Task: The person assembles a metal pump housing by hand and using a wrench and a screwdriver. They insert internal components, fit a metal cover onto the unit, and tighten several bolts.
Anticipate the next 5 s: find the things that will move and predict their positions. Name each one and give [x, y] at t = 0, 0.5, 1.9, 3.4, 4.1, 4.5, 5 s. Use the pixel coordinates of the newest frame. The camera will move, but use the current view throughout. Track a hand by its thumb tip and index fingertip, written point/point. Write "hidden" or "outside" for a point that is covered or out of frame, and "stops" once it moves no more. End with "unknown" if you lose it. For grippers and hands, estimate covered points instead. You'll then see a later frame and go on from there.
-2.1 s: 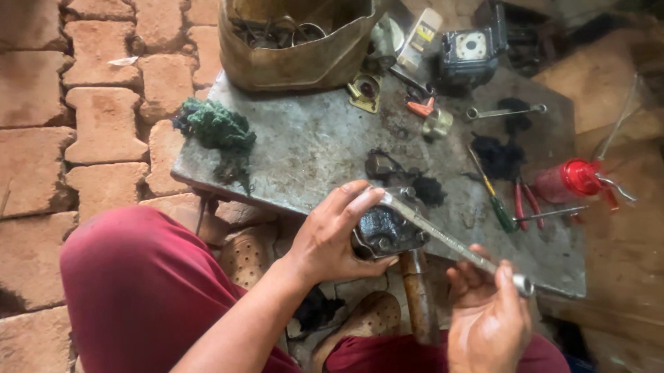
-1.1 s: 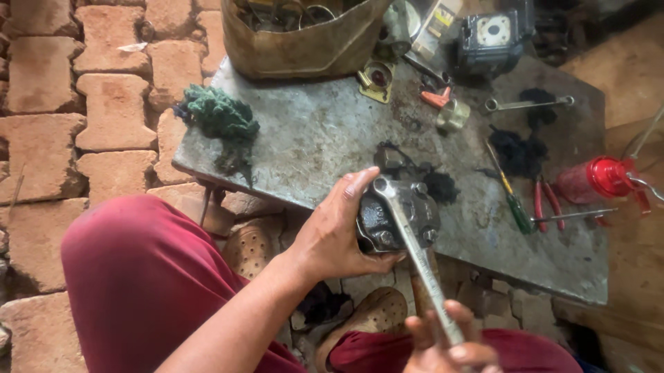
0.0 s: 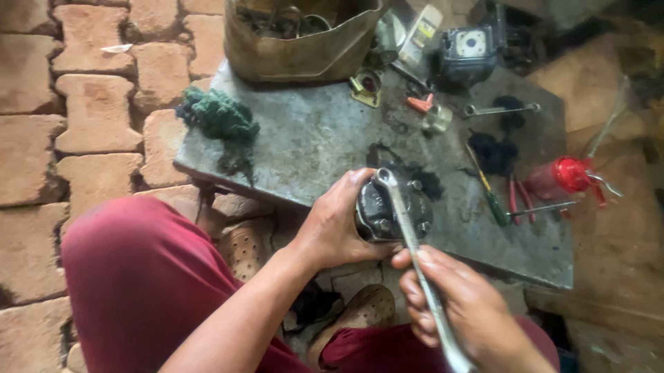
dark square gear pump with bolted cover: [393, 210] [396, 210] [393, 210] [392, 206] [393, 211] [390, 218] [387, 227]
long silver ring wrench: [422, 273] [469, 197] [458, 192] [406, 308] [497, 271] [347, 175] [373, 163]
left hand: [393, 246]/[378, 171] [397, 255]/[377, 164] [394, 246]/[378, 167] [391, 245]/[370, 164] [399, 249]/[377, 166] [386, 243]/[390, 206] [394, 255]/[374, 176]
right hand: [423, 256]/[402, 268] [441, 188]/[449, 199] [422, 194]/[451, 198] [394, 372]/[369, 350] [490, 257]/[475, 234] [344, 223]/[351, 196] [360, 179]/[360, 160]

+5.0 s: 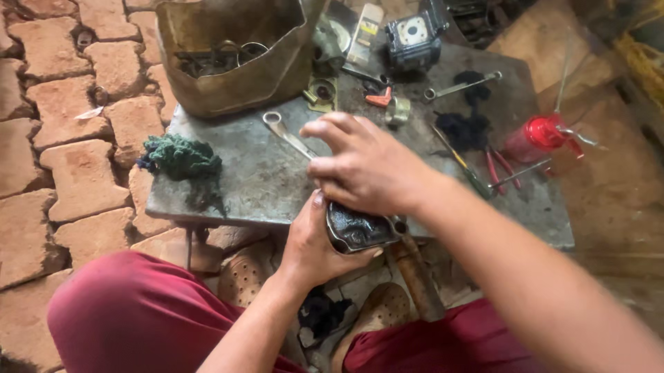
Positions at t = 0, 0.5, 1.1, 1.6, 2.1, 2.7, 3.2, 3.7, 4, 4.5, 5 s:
dark square gear pump with bolted cover: [360, 226] [364, 214] [364, 213] [364, 212] [367, 214] [367, 214] [366, 212] [370, 211] stops
long silver ring wrench: [332, 171] [360, 154] [428, 174] [450, 192] [458, 185] [459, 185] [467, 201] [490, 246] [486, 234] [479, 212] [479, 220]
right hand: [323, 189]/[320, 171] [352, 166]/[357, 156] [405, 169]/[435, 173] [443, 177]/[454, 190] [442, 172]/[467, 188] [418, 224]/[440, 204] [421, 234]/[452, 216] [424, 238]/[461, 249] [430, 237]/[467, 238] [424, 231]/[458, 223] [423, 238]/[464, 232]

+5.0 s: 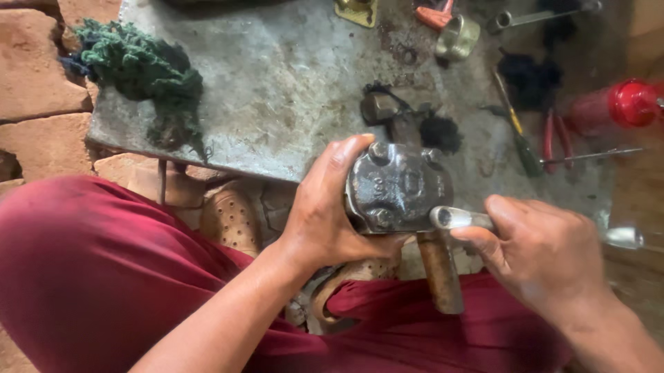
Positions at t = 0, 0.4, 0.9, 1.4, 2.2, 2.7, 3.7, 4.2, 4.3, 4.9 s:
long silver ring wrench: [537, 228] [538, 229] [502, 232] [495, 231] [493, 274] [510, 224] [487, 249] [522, 209] [516, 184] [488, 160]
left hand: [401, 234]/[369, 136] [402, 231]/[373, 130] [396, 225]/[372, 127] [400, 225]/[368, 127] [401, 228]/[370, 134] [403, 232]/[368, 135] [397, 231]/[368, 137] [396, 236]/[365, 133] [398, 239]/[350, 119] [392, 240]/[362, 130]
right hand: [453, 231]/[508, 234] [458, 224]/[505, 226] [410, 221]/[441, 219] [413, 228]/[459, 229] [422, 238]/[453, 254] [430, 228]/[472, 220] [410, 236]/[454, 245] [465, 179]/[481, 210] [450, 161]/[470, 185] [430, 171]/[467, 171]

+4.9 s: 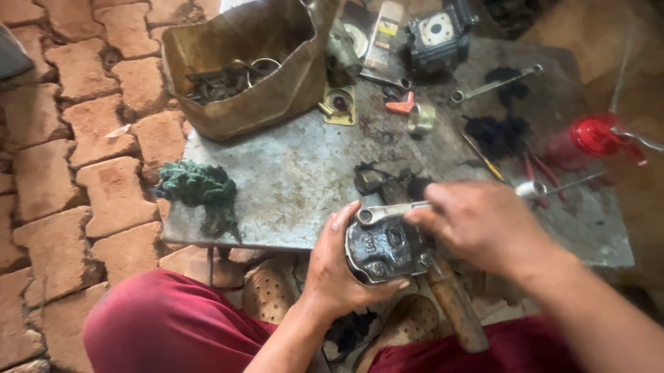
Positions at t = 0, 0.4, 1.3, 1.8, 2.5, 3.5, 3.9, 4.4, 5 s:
long silver ring wrench: [451, 203] [449, 208] [497, 203] [496, 215] [498, 245] [497, 220] [500, 222] [511, 262] [517, 263]
right hand: [410, 220]/[441, 215] [416, 217]/[446, 213] [462, 214]/[487, 208] [459, 224]/[491, 222] [447, 229]/[476, 250] [448, 228]/[478, 225] [451, 232]/[483, 234] [461, 273]/[494, 268] [460, 268]/[497, 266]

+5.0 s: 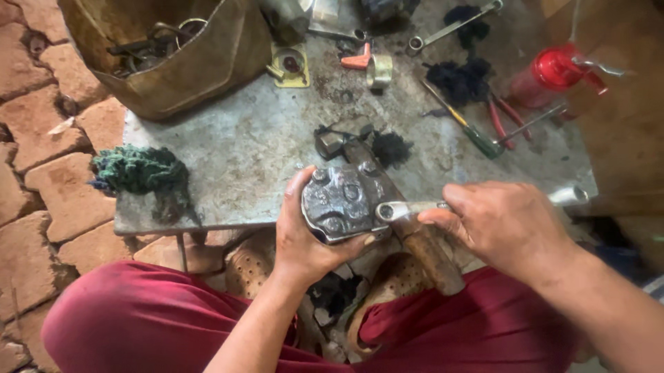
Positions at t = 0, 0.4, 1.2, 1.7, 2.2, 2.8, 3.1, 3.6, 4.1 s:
dark square gear pump with bolted cover: [345, 202] [344, 205] [272, 206] [242, 175] [206, 169] stops
long silver ring wrench: [481, 204] [486, 209] [429, 142] [487, 167] [452, 161] stops
hammer with wooden handle: [396, 210] [396, 210] [396, 210] [396, 210] [396, 210] [306, 181] [273, 179] stops
dark gear pump with round flange: [386, 8] [386, 8] [386, 8] [386, 8] [386, 8] [386, 8] outside outside outside
left hand: [367, 237]/[308, 169] [368, 238]/[306, 173] [301, 230]/[240, 158] [229, 149]/[197, 143] [351, 185]/[326, 145] [325, 151]/[307, 106] [358, 193]/[336, 155] [348, 184]/[320, 149] [360, 160]/[323, 112]
right hand: [427, 217]/[464, 210] [424, 222]/[467, 220] [396, 141]/[428, 153] [470, 151]/[478, 138] [448, 157]/[457, 134] [332, 133]/[349, 103] outside outside outside

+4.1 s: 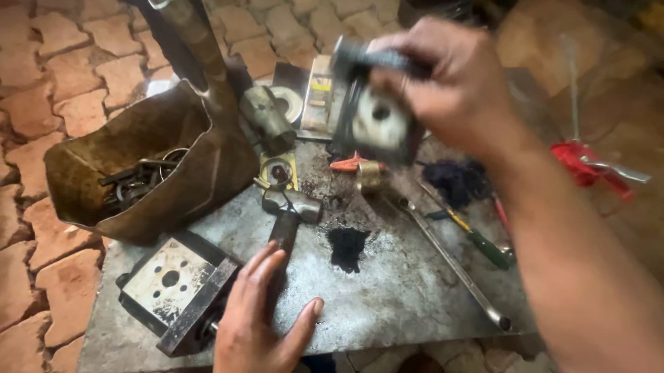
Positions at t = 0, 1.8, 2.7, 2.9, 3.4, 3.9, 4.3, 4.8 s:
dark gear pump with round flange: [381, 107] [365, 318] outside [379, 370] [385, 367] outside outside outside
short silver ring wrench: hidden hidden outside outside outside outside [425, 371] [417, 367]
left hand: [319, 302]/[280, 253] [348, 325]/[327, 286] [352, 332]/[318, 267] outside/[319, 308] outside/[343, 347] outside outside outside

